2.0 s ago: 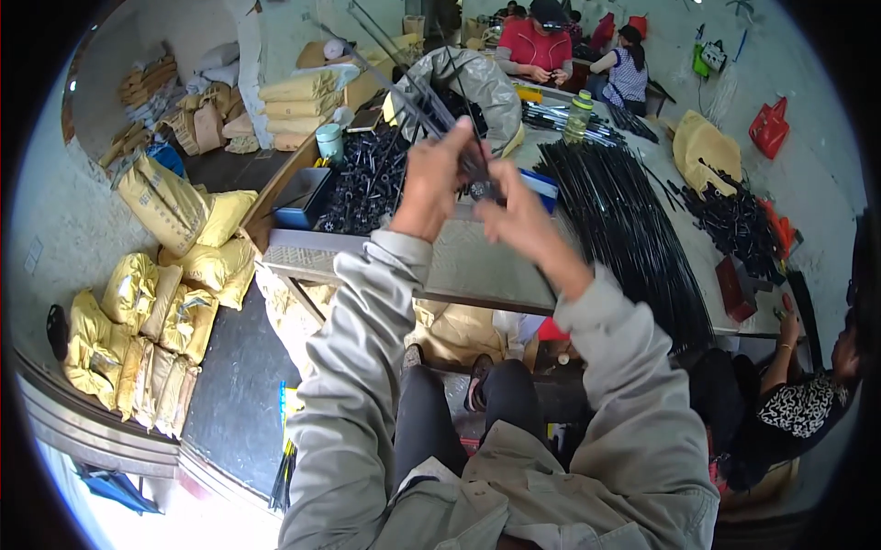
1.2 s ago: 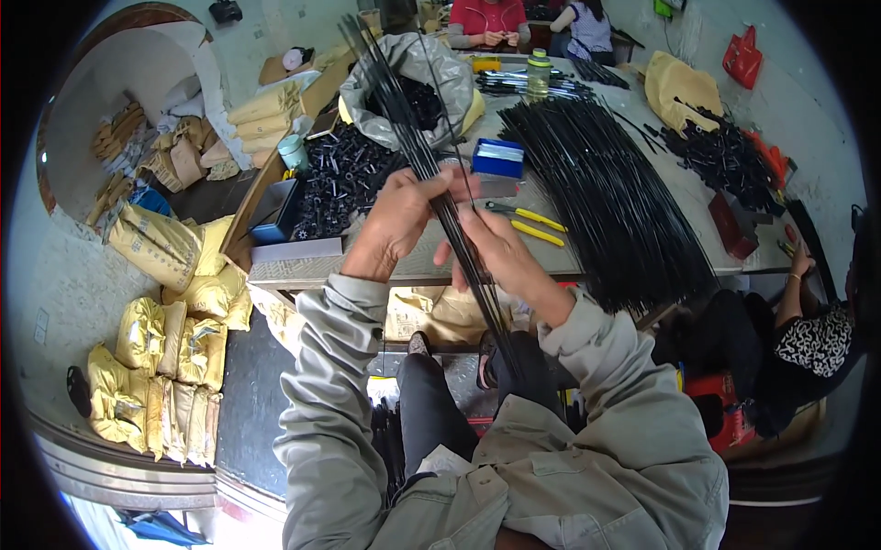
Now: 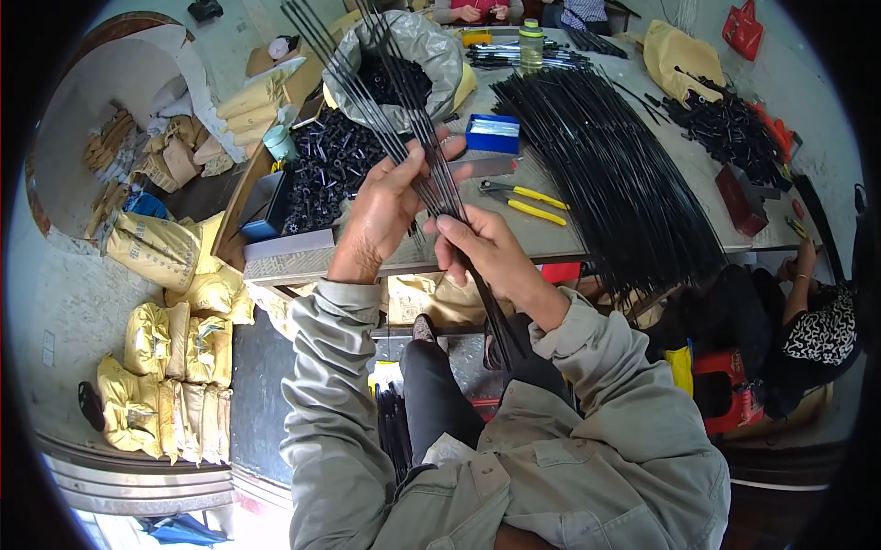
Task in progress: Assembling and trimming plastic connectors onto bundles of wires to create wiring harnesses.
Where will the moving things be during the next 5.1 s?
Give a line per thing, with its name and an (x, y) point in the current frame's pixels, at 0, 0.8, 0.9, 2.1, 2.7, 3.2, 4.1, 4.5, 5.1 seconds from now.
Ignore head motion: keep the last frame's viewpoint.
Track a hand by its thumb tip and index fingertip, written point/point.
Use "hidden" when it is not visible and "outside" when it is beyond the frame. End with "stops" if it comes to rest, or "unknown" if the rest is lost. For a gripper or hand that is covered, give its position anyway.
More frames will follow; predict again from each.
bundle of black umbrella ribs: (438, 192) (449, 206) (444, 203) (440, 232) (437, 240) (436, 245) stops
left hand: (422, 153)/(438, 152) (437, 181)/(448, 172) (434, 174)/(446, 162) (437, 261)/(454, 216) (440, 265)/(441, 215) (443, 271)/(440, 218) (434, 251)/(445, 215) (446, 256)/(447, 212) (456, 281)/(447, 221)
right hand: (449, 218)/(434, 226) (475, 293)/(464, 300) (469, 295)/(458, 301) (499, 114)/(502, 116) (460, 155)/(456, 153) (462, 160)/(455, 159) (463, 156)/(463, 157) (493, 121)/(495, 123) (475, 137)/(472, 137)

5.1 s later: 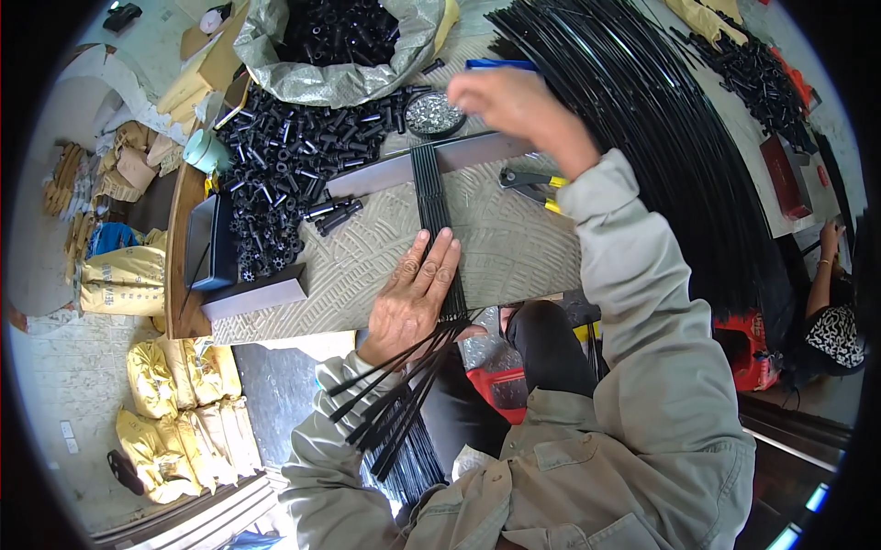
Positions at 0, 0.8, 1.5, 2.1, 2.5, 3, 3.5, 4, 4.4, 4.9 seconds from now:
thin silver wire: hidden (438, 137) (434, 139) (434, 142) (437, 139) (439, 138) (427, 139) (435, 139) (423, 138) (421, 142)
right hand: (474, 97)/(469, 96) (466, 127)/(455, 128) (461, 130)/(452, 129) (461, 131)/(453, 128) (463, 131)/(455, 128) (461, 126)/(451, 125) (452, 125)/(449, 122) (457, 123)/(460, 121) (503, 70)/(501, 54) (520, 66)/(517, 63)

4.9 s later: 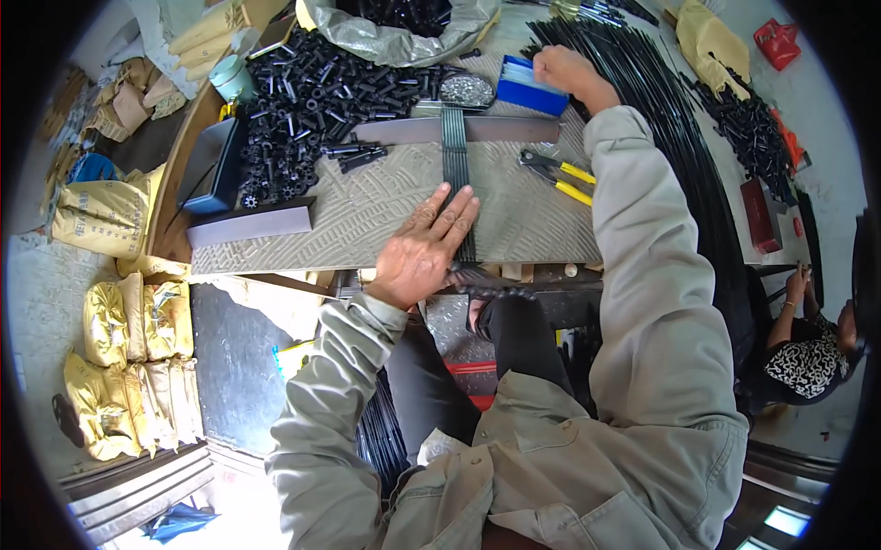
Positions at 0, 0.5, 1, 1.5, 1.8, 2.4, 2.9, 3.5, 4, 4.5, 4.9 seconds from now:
bundle of black umbrella ribs: (464, 241) (462, 220) (491, 293) (497, 294) (492, 299) (484, 293) (494, 272) (483, 176) (677, 470) (456, 303) (483, 345)
thin silver wire: hidden hidden (528, 243) (541, 247) (532, 247) (521, 254) (516, 264) hidden hidden hidden hidden
left hand: (459, 260)/(474, 200) (478, 274)/(484, 201) (518, 256)/(539, 207) (521, 259)/(540, 225) (523, 266)/(542, 233) (507, 278)/(512, 250) (507, 313)/(505, 236) (451, 247)/(450, 210) (529, 355)/(536, 328) (460, 345)/(458, 322) (512, 405)/(515, 392)
right hand: (542, 72)/(540, 69) (558, 50)/(556, 53) (583, 245)/(575, 243) (591, 247)/(579, 241) (573, 245)/(570, 234) (567, 253)/(573, 244) (555, 254)/(556, 240) (517, 315)/(526, 303) outside (493, 397)/(478, 389) (491, 410)/(484, 403)

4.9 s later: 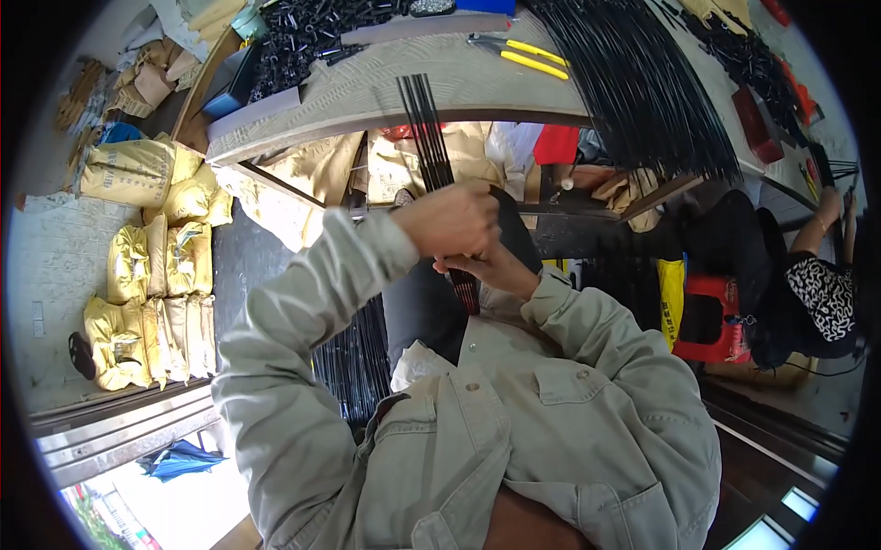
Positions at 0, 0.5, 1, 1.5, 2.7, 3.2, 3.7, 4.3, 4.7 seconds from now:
bundle of black umbrella ribs: (440, 186) (433, 236) (454, 269) (448, 257) (419, 244) (417, 256) (454, 269) (457, 265) (451, 262)
thin silver wire: hidden (416, 222) (436, 184) (425, 172) (419, 171) (433, 172) (448, 173) (461, 184) (458, 184)
thin silver wire: hidden hidden hidden hidden (419, 165) (432, 165) (448, 166) (461, 176) (457, 177)
short black plastic connector: hidden hidden hidden hidden (336, 26) (333, 37) (433, 144) (429, 168) (422, 169)
long black plastic runner sleeve: hidden hidden hidden hidden hidden (360, 23) (464, 126) (458, 140) (450, 140)
left hand: (472, 252)/(471, 232) (431, 222)/(463, 223) (446, 185)/(461, 185) (440, 181)/(451, 172) (422, 175)/(440, 173) (405, 167)/(426, 173) (421, 181)/(439, 187) (441, 199)/(435, 197) (436, 199)/(430, 199)
right hand: (454, 264)/(448, 258) (458, 227)/(439, 216) (375, 184)/(371, 175) (383, 175)/(374, 172) (341, 32)/(344, 30) (345, 45)/(341, 40) (432, 138)/(424, 135) (426, 162)/(420, 157) (419, 167)/(415, 159)

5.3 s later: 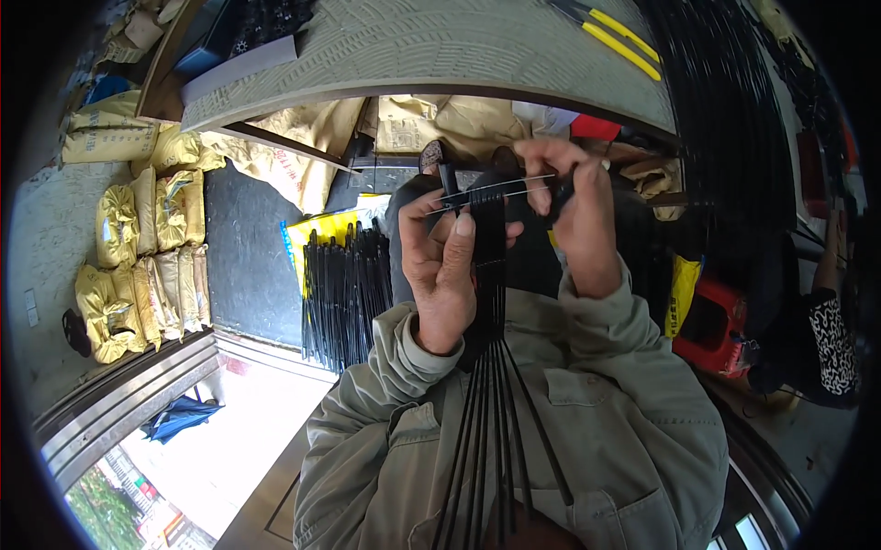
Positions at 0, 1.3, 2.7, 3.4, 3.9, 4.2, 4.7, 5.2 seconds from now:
bundle of black umbrella ribs: (489, 309) (491, 324) (490, 320) (485, 320) (481, 321) (481, 323) (474, 328) (482, 334)
thin silver wire: (489, 198) (484, 221) (528, 214) (506, 210) (490, 215) (484, 219) (452, 218) (434, 241)
thin silver wire: (496, 186) (486, 209) (528, 207) (506, 203) (489, 208) (484, 212) (453, 209) (436, 231)
short black plastic connector: (449, 181) (427, 202) hidden hidden hidden hidden hidden hidden
long black plastic runner sleeve: (560, 197) (516, 252) (494, 169) (476, 162) (467, 168) (468, 164) (395, 185) (384, 203)
left hand: (465, 222)/(453, 196) (437, 241)/(426, 217) (487, 239)/(483, 215) (477, 227)/(475, 194) (474, 230)/(469, 193) (462, 238)/(463, 200) (405, 247)/(418, 208) (397, 267)/(418, 207)
right hand: (535, 159)/(517, 155) (463, 252)/(462, 242) (475, 179)/(436, 132) (482, 185)/(436, 111) (468, 194)/(423, 131) (467, 210)/(435, 121) (440, 252)/(444, 232) (438, 266)/(432, 257)

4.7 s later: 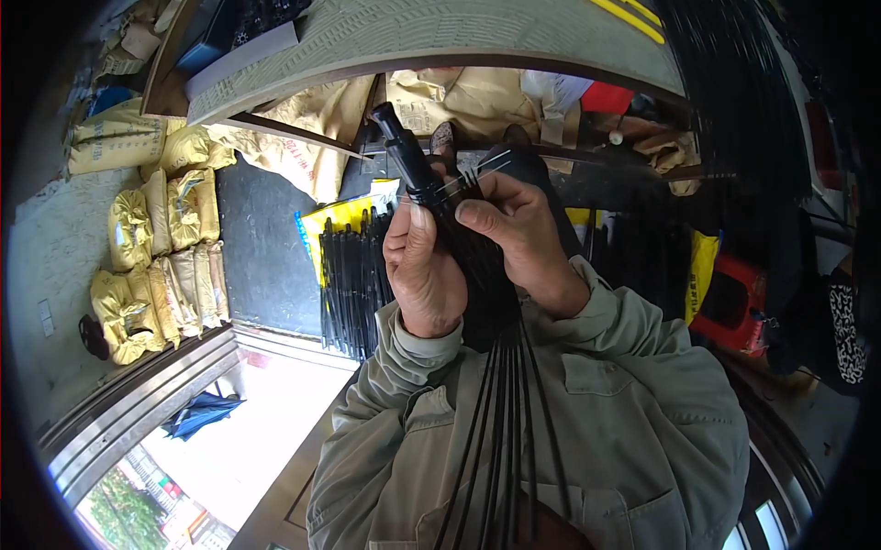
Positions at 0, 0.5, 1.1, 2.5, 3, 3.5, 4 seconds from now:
bundle of black umbrella ribs: (493, 296) (501, 302) (435, 220) (327, 246) stops
thin silver wire: (465, 183) (448, 206) (506, 178) (391, 220) (395, 219) (394, 219) (401, 230)
thin silver wire: (465, 173) (449, 196) (505, 165) (388, 213) (389, 214) (390, 214) (397, 225)
long black plastic runner sleeve: (405, 151) (394, 169) (419, 119) (320, 207) (322, 210) (322, 221) (330, 215)
left hand: (418, 213)/(430, 174) (410, 232)/(429, 174) (426, 239)/(394, 159) (342, 240)/(347, 215) (345, 243)/(350, 219) (357, 239)/(363, 207) (351, 241)/(357, 217)
right hand: (455, 218)/(458, 199) (452, 231)/(447, 224) (451, 221)/(437, 194) (386, 246)/(390, 227) (392, 244)/(397, 228) (387, 248)/(393, 231) (402, 252)/(402, 236)

